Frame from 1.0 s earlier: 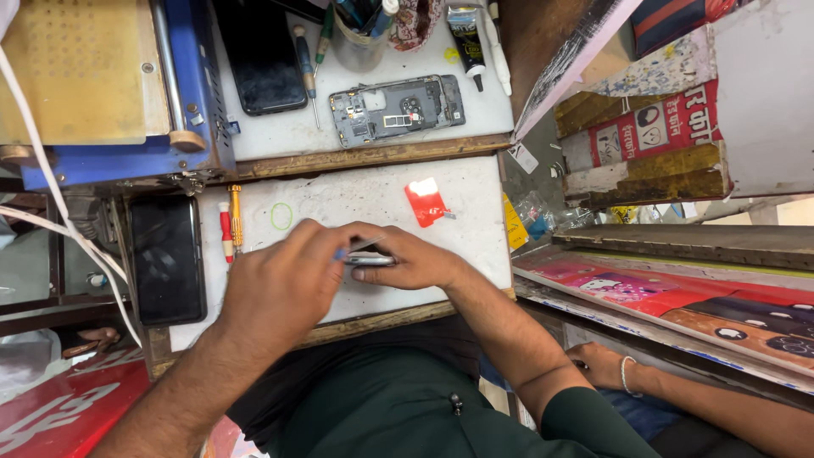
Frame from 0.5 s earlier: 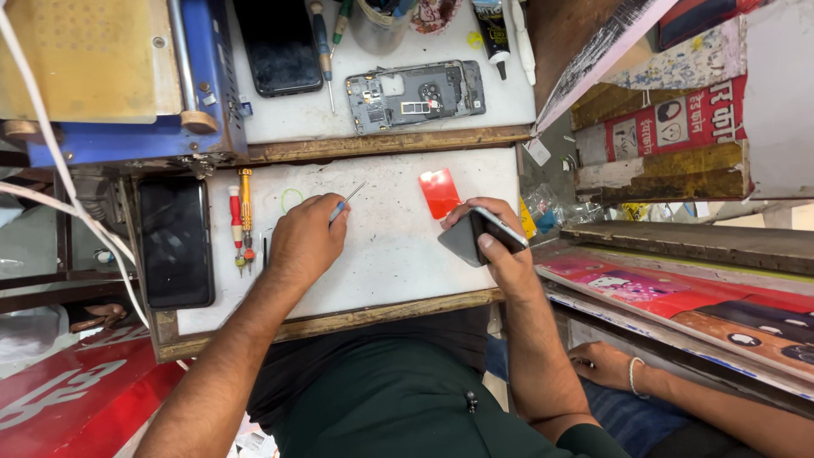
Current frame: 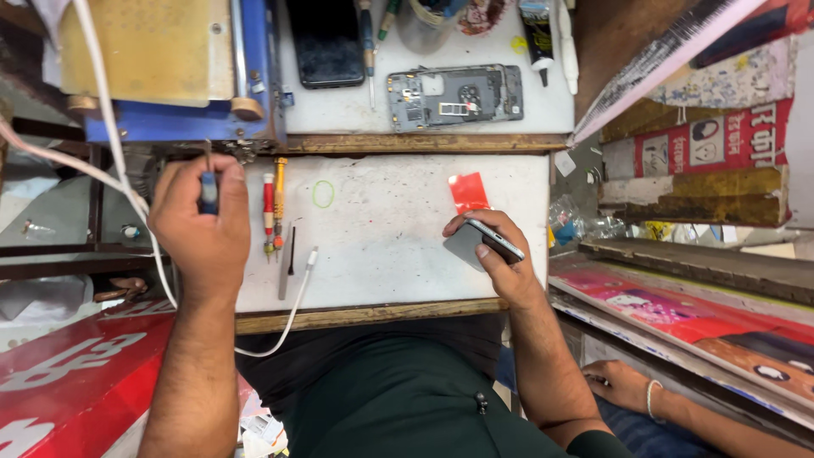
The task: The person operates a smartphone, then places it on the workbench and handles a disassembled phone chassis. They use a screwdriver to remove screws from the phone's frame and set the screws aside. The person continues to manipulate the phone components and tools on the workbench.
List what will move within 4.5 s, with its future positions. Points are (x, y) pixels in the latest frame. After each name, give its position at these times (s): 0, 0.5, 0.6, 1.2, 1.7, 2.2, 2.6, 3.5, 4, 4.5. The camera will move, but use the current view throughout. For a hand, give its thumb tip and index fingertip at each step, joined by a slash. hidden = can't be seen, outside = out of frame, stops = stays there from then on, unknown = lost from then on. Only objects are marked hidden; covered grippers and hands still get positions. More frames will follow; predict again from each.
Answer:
silver-edged smartphone: (483, 243) (475, 244) (477, 242) (472, 251) (468, 287) (463, 296) (446, 276) (435, 250) (432, 252) (429, 253)
blue precision screwdriver with white cap: (209, 188) (277, 93) (285, 71) (277, 227) (348, 379) (415, 309) (394, 258) (401, 214) (395, 210) (393, 217)
left hand: (235, 169)/(232, 169) (268, 104)/(265, 86) (258, 98)/(258, 80) (274, 256)/(264, 233) (401, 356)/(387, 331) (448, 308)/(440, 290) (420, 259)/(404, 254) (430, 235)/(384, 190) (424, 231)/(378, 190) (426, 237)/(385, 201)
right hand: (476, 249)/(468, 217) (467, 251)/(456, 218) (468, 251)/(457, 218) (461, 261)/(449, 237) (447, 304)/(437, 290) (442, 297)/(433, 285) (428, 273)/(415, 252) (415, 262)/(409, 235) (410, 263)/(406, 237) (405, 266)/(401, 239)

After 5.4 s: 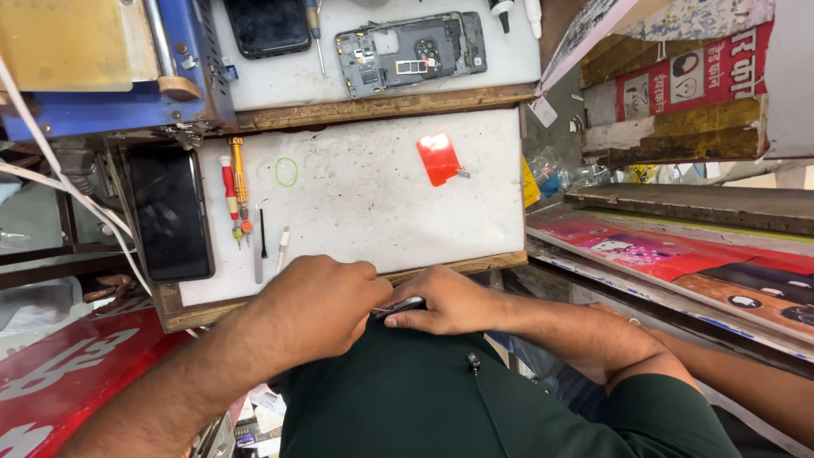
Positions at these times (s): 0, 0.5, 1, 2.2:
silver-edged smartphone: (399, 307) (425, 245) (419, 210) (399, 224)
blue precision screwdriver with white cap: (370, 308) (332, 246) (299, 261) (344, 238)
left hand: (358, 316)/(364, 304) (346, 263)/(348, 241) (314, 261)/(302, 248) (344, 256)/(363, 231)
right hand: (394, 325)/(383, 309) (408, 239)/(394, 229) (403, 215)/(394, 189) (380, 226)/(368, 209)

